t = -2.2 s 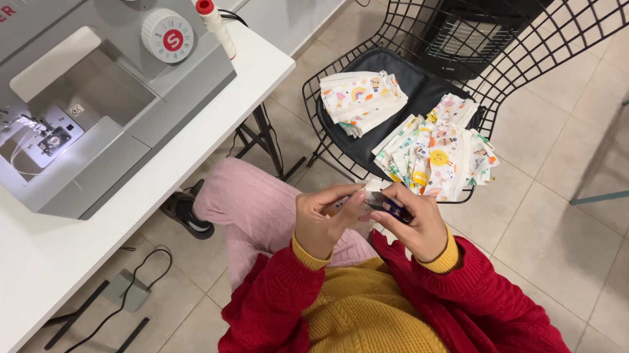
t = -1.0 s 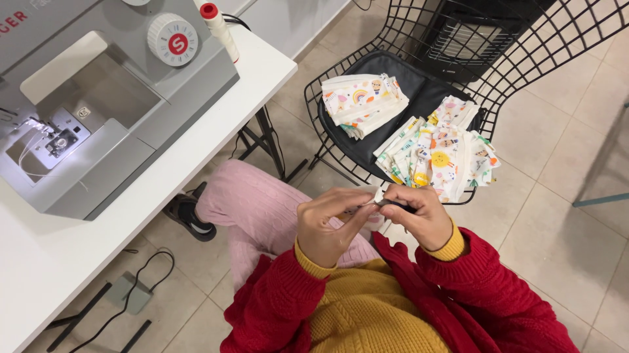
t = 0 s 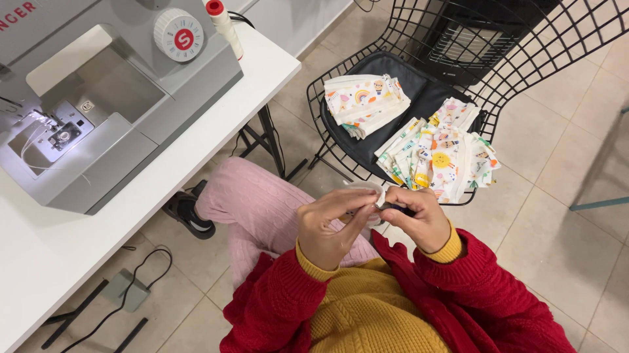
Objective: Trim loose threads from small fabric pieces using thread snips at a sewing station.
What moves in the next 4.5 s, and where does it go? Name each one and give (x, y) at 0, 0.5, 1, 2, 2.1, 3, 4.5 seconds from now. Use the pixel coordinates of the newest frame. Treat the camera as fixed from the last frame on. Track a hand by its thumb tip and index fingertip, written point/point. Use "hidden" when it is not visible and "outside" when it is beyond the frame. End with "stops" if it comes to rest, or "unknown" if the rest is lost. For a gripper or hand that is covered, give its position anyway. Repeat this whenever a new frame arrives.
dark thread snips: (397, 209) (400, 210) (398, 210) (400, 189) (398, 188) (389, 213) (376, 188)
rainbow-print fabric piece: (368, 204) (368, 204) (368, 208) (366, 226) (365, 226) (343, 223) (349, 210)
left hand: (369, 204)/(372, 194) (369, 205)/(373, 195) (372, 207)/(376, 197) (376, 216)/(368, 190) (373, 212)/(366, 187) (309, 188)/(313, 187) (335, 207)/(337, 195)
right hand: (383, 213)/(388, 216) (385, 215)/(389, 217) (387, 215)/(391, 218) (390, 198)/(378, 194) (389, 197)/(377, 194) (371, 231)/(376, 224) (357, 198)/(360, 178)

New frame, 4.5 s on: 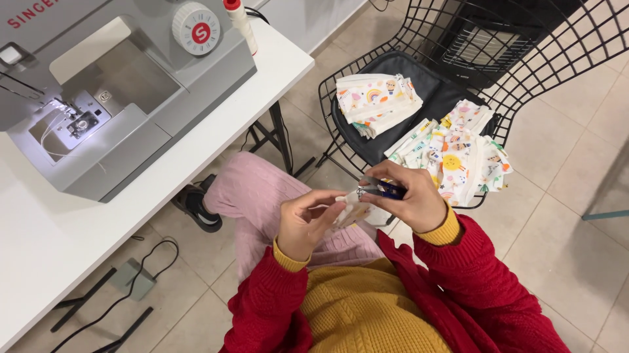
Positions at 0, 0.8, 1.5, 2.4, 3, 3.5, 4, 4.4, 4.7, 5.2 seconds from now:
dark thread snips: (384, 188) (388, 189) (370, 213) (372, 216) (376, 211) (376, 202) (372, 76) (406, 76) (437, 114) (443, 186)
rainbow-print fabric piece: (356, 210) (363, 210) (350, 205) (353, 206) (356, 197) (358, 203) (352, 107) (375, 105) stops
left hand: (342, 207)/(345, 194) (344, 209)/(343, 204) (336, 206)/(339, 198) (343, 210)/(346, 200) (349, 212)/(351, 202) (351, 206)/(352, 198) (311, 179)/(309, 171) (309, 178)/(309, 172) (310, 178)/(308, 171) (318, 183)/(318, 177)
right hand: (365, 198)/(369, 179) (368, 196)/(373, 173) (355, 221)/(358, 214) (358, 221)/(360, 221) (365, 213)/(352, 219) (359, 220)/(355, 190) (358, 79)/(363, 79) (395, 76)/(403, 73) (426, 117)/(433, 114) (435, 188)/(455, 179)

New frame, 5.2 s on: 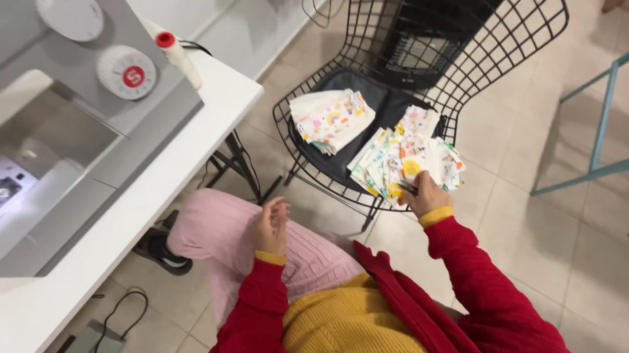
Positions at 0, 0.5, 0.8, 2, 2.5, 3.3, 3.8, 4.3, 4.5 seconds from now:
dark thread snips: (409, 188) (371, 206) (352, 242) (371, 209) (349, 214) (366, 218) (369, 220) (369, 215) (366, 235)
sun-print fabric piece: (419, 167) (372, 196) (362, 207) (350, 252) (332, 273) (323, 252) (320, 262) (319, 266) (315, 259)
left hand: (284, 207)/(283, 200) (343, 192)/(370, 194) (339, 189)/(353, 183) (337, 251)/(343, 224) (323, 242)/(328, 233) (325, 239)/(314, 225) (312, 224)/(321, 223) (320, 232)/(325, 226) (311, 225)/(315, 219)
right hand: (402, 192)/(419, 180) (369, 211)/(369, 198) (348, 246)/(349, 230) (354, 218)/(351, 213) (335, 215)/(330, 201) (342, 218)/(345, 215) (344, 219)/(346, 220) (349, 214)/(344, 215) (350, 238)/(352, 224)

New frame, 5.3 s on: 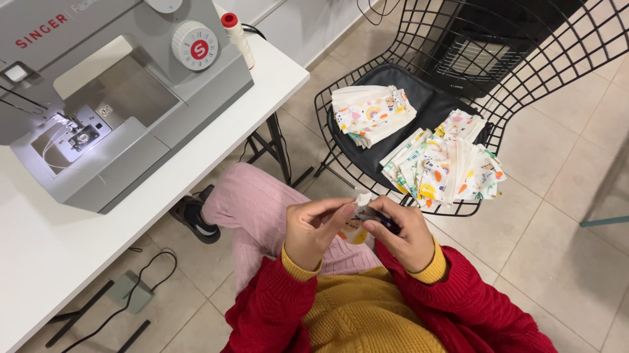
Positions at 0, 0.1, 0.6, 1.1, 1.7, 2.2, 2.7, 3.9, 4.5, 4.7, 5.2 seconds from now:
dark thread snips: (379, 219) (379, 218) (384, 221) (386, 217) (387, 218) (400, 205) (387, 203) (411, 191) (400, 201) stops
sun-print fabric piece: (356, 224) (356, 223) (357, 226) (358, 225) (358, 228) (361, 233) (364, 237) (331, 205) (378, 223) (374, 214) (375, 218)
left hand: (350, 208)/(355, 201) (351, 208)/(354, 199) (355, 213)/(359, 205) (358, 216)/(360, 206) (359, 214)/(361, 205) (360, 214)/(364, 206) (365, 223)/(361, 209) (270, 189)/(268, 186) (376, 213)/(369, 204) (365, 208)/(360, 200) (360, 207)/(357, 201)
right hand: (365, 223)/(368, 220) (367, 222)/(368, 218) (370, 224)/(369, 224) (372, 218)/(371, 226) (374, 219)/(373, 227) (381, 217)/(376, 196) (377, 210)/(367, 211) (384, 198)/(385, 196) (378, 207)/(380, 195) (384, 202)/(383, 197) (384, 205)/(386, 199)

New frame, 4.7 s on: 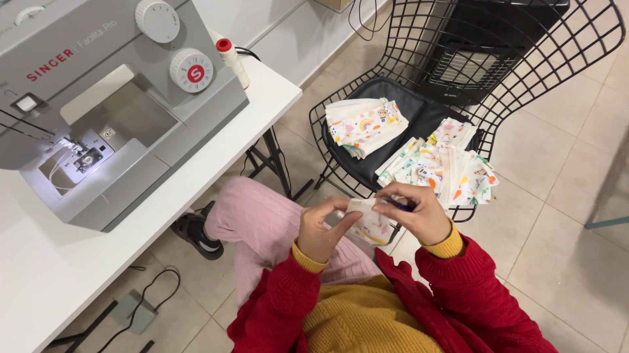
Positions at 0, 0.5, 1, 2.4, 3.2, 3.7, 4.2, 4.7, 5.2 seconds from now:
dark thread snips: (396, 204) (396, 206) (404, 201) (410, 190) (379, 223) (382, 223) (381, 225) (385, 224) (400, 208)
sun-print fabric piece: (370, 221) (370, 224) (367, 221) (376, 216) (356, 210) (358, 213) (356, 220) stops
left hand: (359, 215)/(355, 208) (355, 214)/(352, 209) (350, 215)/(346, 209) (355, 224)/(358, 216) (342, 215)/(346, 205) (347, 218)/(351, 208) (350, 220)/(355, 210) (352, 223)/(355, 209) (349, 217)/(351, 209)
right hand: (378, 209)/(378, 203) (378, 212)/(381, 206) (387, 206)/(386, 201) (395, 191)/(393, 187) (363, 231)/(365, 220) (367, 230)/(367, 225) (366, 232)/(368, 227) (367, 227)/(360, 228) (369, 228)/(369, 192)

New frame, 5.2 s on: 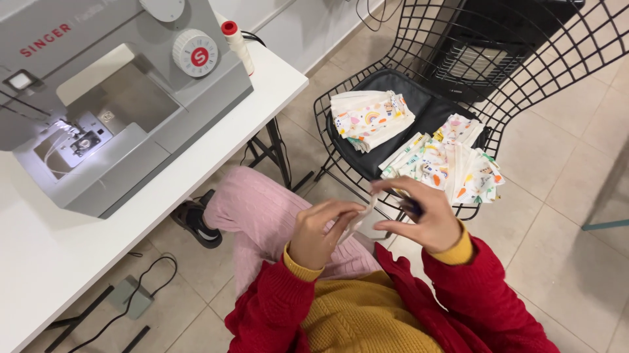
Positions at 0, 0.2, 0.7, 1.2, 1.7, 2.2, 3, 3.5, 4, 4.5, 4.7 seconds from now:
dark thread snips: (408, 205) (364, 193) (389, 89) (453, 82) (463, 144) (464, 141) (401, 192) (400, 201) (374, 192) (384, 209) (384, 208)
sun-print fabric piece: (362, 218) (350, 214) (353, 110) (369, 117) stops
colorful printed fabric piece: (459, 174) (459, 174) (459, 174) (459, 174) (448, 169) (451, 174) (370, 219) (359, 226) (358, 244) (346, 221) (345, 230)
left hand: (353, 213)/(356, 204) (343, 198)/(341, 188) (315, 190)/(308, 177) (314, 187)/(308, 176) (316, 189)/(310, 180) (318, 193)/(314, 185) (358, 200)/(359, 193) (364, 209)/(361, 202) (368, 221)/(364, 215) (345, 205)/(350, 199) (347, 209)/(350, 200)
right hand: (374, 224)/(376, 187) (353, 203)/(354, 193) (373, 83)/(374, 90) (443, 83)/(445, 80) (453, 146)/(464, 142) (457, 142)/(467, 138) (380, 194)/(380, 189) (378, 202)/(378, 196) (369, 202)/(366, 190) (371, 215)/(381, 200) (371, 213)/(379, 200)

